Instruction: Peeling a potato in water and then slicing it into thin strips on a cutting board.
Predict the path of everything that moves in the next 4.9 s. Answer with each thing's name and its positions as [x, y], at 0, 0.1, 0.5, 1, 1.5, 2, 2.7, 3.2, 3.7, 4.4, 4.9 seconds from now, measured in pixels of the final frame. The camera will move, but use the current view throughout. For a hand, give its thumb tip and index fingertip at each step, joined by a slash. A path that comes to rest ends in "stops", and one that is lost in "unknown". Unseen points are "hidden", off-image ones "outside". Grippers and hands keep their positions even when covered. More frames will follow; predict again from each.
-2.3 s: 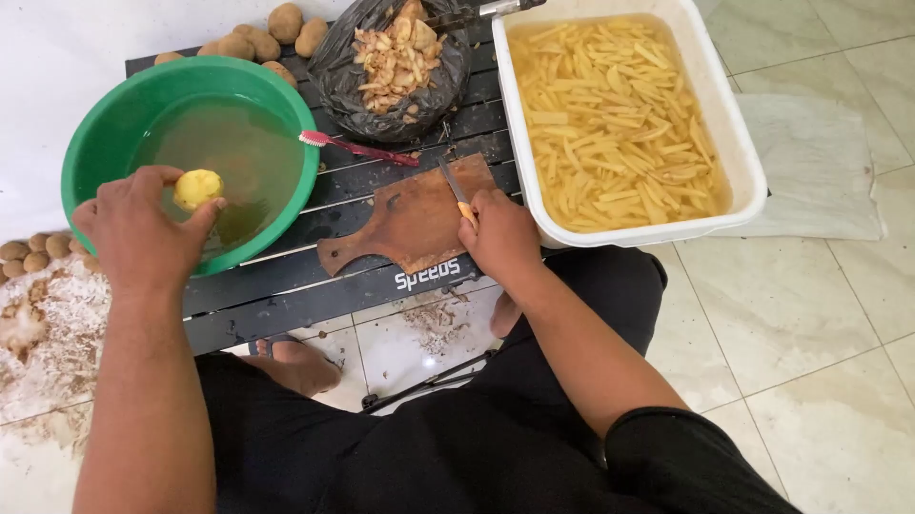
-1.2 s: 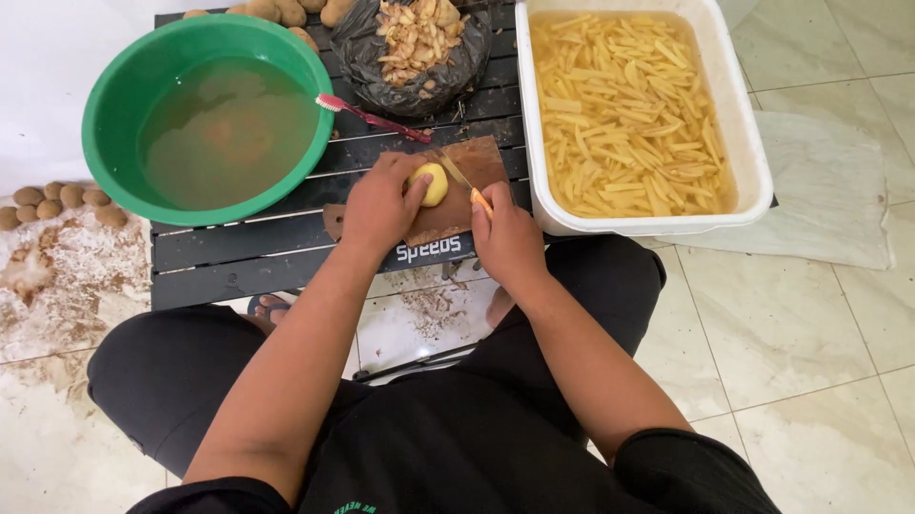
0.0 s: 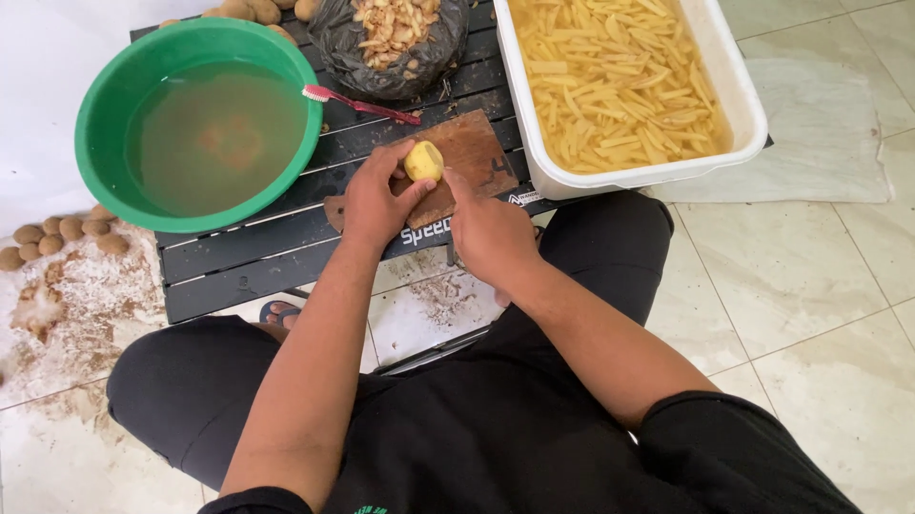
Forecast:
peeled potato: [423, 161] [423, 162] [420, 160] [426, 166] [427, 167] [432, 167] [442, 139] [442, 139] [434, 125] [147, 139] [175, 149]
peeled potato half: hidden hidden hidden hidden hidden [407, 177] [398, 175] [225, 174] [226, 182] stops
orange-handled knife: [439, 168] [439, 169] [429, 167] [431, 178] [437, 191] [443, 197] [430, 191] [431, 173] stops
red toothbrush: [360, 106] [360, 106] [360, 106] [360, 106] [360, 106] [360, 106] [360, 106] [360, 106] [360, 106] [340, 107] [350, 89]
left hand: [435, 183]/[413, 145] [436, 183]/[412, 144] [425, 183]/[406, 143] [424, 188]/[413, 144] [437, 192]/[413, 144] [414, 200]/[401, 158] [413, 197]/[395, 157] [249, 191]/[218, 166] [313, 157]/[303, 141] [181, 150]/[144, 125] [205, 168]/[179, 137]
right hand: [459, 218]/[453, 175] [459, 213]/[454, 172] [435, 197]/[432, 163] [447, 231]/[435, 178] [445, 230]/[444, 192] [454, 223]/[451, 205] [438, 216]/[438, 195] [450, 180]/[455, 174] [435, 140]/[449, 126] [336, 91]/[329, 93] [327, 105]/[350, 107]

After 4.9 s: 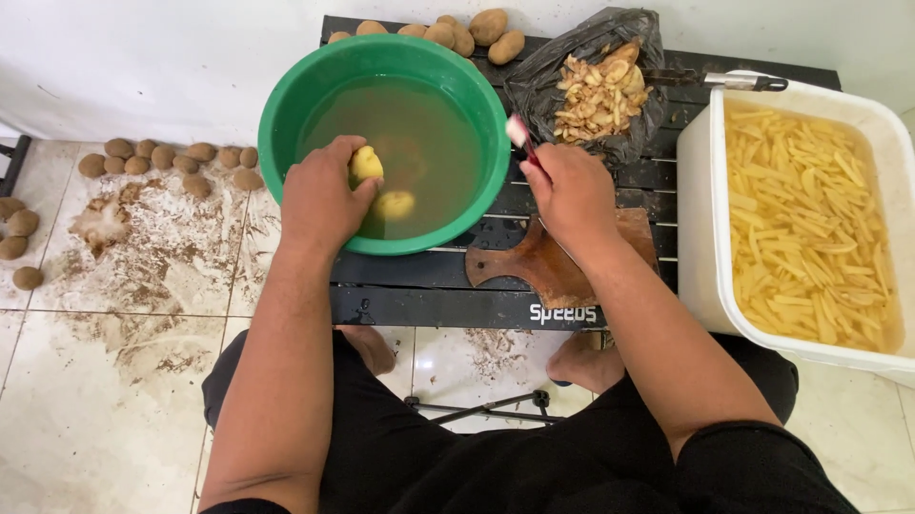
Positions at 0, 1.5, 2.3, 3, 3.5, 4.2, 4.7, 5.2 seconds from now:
red toothbrush: [528, 148] [380, 167] [378, 173] [383, 157] [371, 156] [390, 175] [510, 147] [529, 168]
left hand: [374, 185]/[360, 147] [363, 185]/[341, 165] [362, 186]/[340, 170] [367, 184]/[348, 170] [379, 176]/[349, 167] [362, 183]/[351, 164] [383, 177]/[366, 150] [384, 169]/[366, 144]
right hand: [521, 168]/[536, 174] [401, 182]/[395, 189] [390, 179]/[385, 190] [404, 179]/[401, 180] [390, 166]/[390, 169] [405, 180]/[400, 189] [525, 157]/[524, 148] [537, 179]/[539, 170]

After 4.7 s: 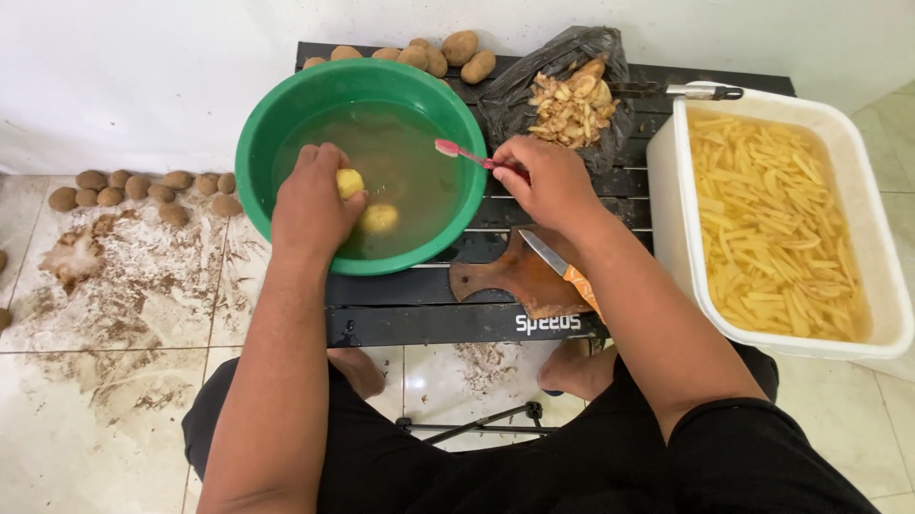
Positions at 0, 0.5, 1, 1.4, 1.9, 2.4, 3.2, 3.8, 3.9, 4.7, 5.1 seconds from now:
peeled potato: [349, 183] [348, 182] [350, 177] [357, 169] [539, 257] [559, 264] [561, 277] [562, 282] [559, 280] [550, 278] [551, 277]
orange-handled knife: [562, 267] [562, 267] [562, 267] [567, 271] [589, 277] [591, 288] [605, 308] [611, 299] [611, 305] [580, 298] [574, 291]
red toothbrush: [485, 163] [505, 181] stops
left hand: [362, 198]/[343, 172] [362, 190]/[343, 166] [362, 180]/[342, 151] [362, 176]/[355, 146] [551, 264]/[543, 241] [561, 264]/[564, 241] [559, 286]/[572, 270] [556, 302]/[574, 284] [551, 298]/[570, 283] [539, 294]/[554, 287] [539, 290]/[558, 286]
right hand: [499, 172]/[498, 163] [513, 192]/[514, 183] [521, 193]/[526, 189] [579, 274]/[575, 271] [585, 292]/[597, 289] [593, 326]/[584, 285] [610, 333]/[593, 298] [626, 341]/[612, 307] [626, 344]/[610, 310] [593, 339]/[584, 302] [588, 338]/[577, 298]

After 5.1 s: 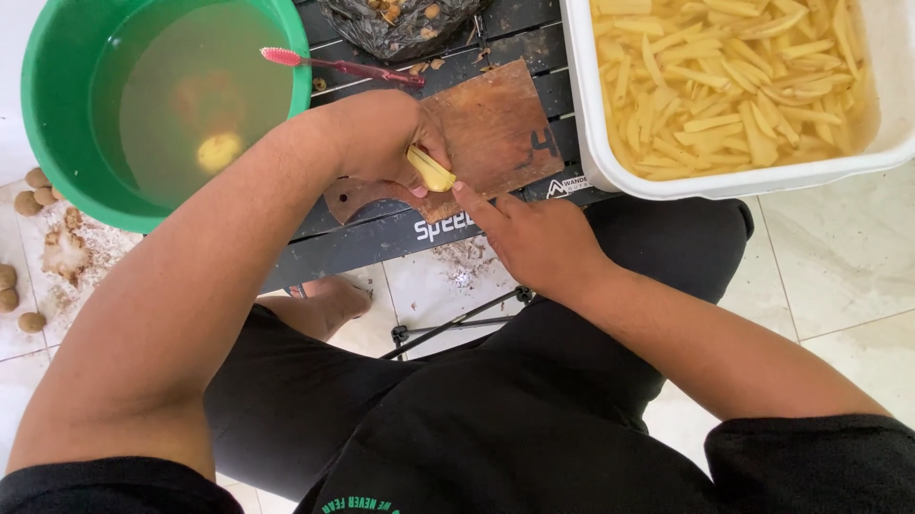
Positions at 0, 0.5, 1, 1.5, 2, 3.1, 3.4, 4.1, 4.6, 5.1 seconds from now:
orange-handled knife: [452, 180] [442, 169] [456, 184] [457, 184] [457, 181] [490, 180] [472, 199] [448, 188] [442, 185] [451, 180]
left hand: [416, 189]/[445, 176] [413, 186]/[440, 181] [423, 197]/[449, 176] [416, 187]/[442, 165] [423, 199]/[418, 139] [419, 204]/[431, 180] [415, 203]/[432, 177] [414, 203]/[434, 180] [405, 193]/[432, 188] [418, 189]/[394, 168]
right hand: [491, 229]/[460, 188] [483, 213]/[450, 177] [488, 225]/[459, 191] [489, 222]/[460, 189] [488, 221]/[464, 185] [527, 224]/[505, 189] [509, 238]/[501, 215] [493, 228]/[459, 194] [492, 220]/[450, 194] [503, 217]/[456, 185]

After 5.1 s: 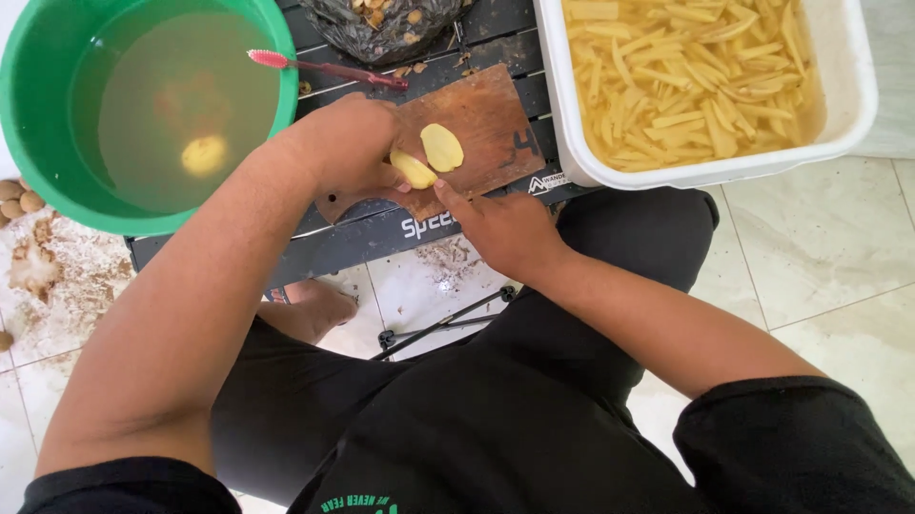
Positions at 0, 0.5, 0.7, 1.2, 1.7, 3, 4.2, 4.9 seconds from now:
peeled potato: [412, 168] [444, 142] [442, 148] [440, 155] [391, 168] [400, 170] [407, 171] [407, 164]
orange-handled knife: [435, 180] [464, 158] [458, 160] [465, 162] [468, 160] [432, 188] [429, 187] [479, 159]
left hand: [403, 189]/[379, 169] [435, 161]/[457, 125] [425, 159]/[439, 123] [433, 164]/[441, 136] [388, 185]/[387, 167] [402, 192]/[417, 170] [409, 191]/[418, 157] [406, 175]/[414, 161]
right hand: [486, 216]/[440, 185] [493, 200]/[469, 162] [500, 206]/[464, 166] [488, 197]/[477, 163] [492, 189]/[478, 155] [471, 223]/[441, 192] [466, 233]/[439, 197] [506, 180]/[486, 149]

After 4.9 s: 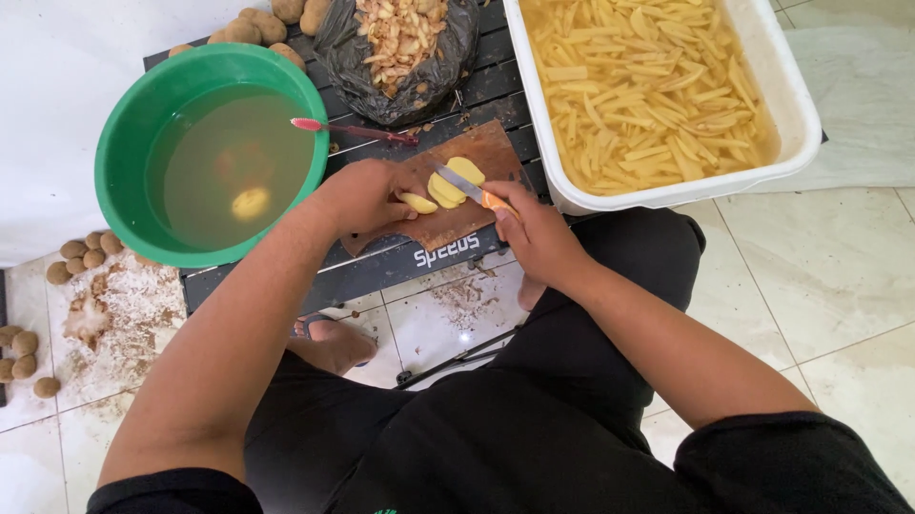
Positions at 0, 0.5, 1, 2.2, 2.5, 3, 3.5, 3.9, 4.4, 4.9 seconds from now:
peeled potato: [417, 203] [415, 203] [417, 204] [417, 202] [419, 204] [423, 202] [449, 159] [443, 146] [412, 202] [413, 202]
orange-handled knife: [478, 194] [450, 212] [447, 210] [446, 213] [435, 210] [443, 213] [455, 220] [457, 216] [456, 223] [427, 209]
left hand: [416, 211]/[423, 200] [419, 216]/[432, 203] [418, 214]/[434, 204] [418, 215]/[429, 202] [420, 217]/[431, 204] [424, 213]/[435, 200] [453, 173]/[454, 158] [443, 153]/[446, 146] [409, 214]/[400, 198] [415, 210]/[409, 192]
right hand: [501, 210]/[483, 186] [492, 235]/[460, 208] [492, 232]/[460, 207] [480, 231]/[450, 216] [466, 228]/[440, 212] [476, 237]/[451, 215] [477, 237]/[465, 214] [477, 232]/[471, 214] [478, 262]/[464, 228] [450, 254]/[439, 212]

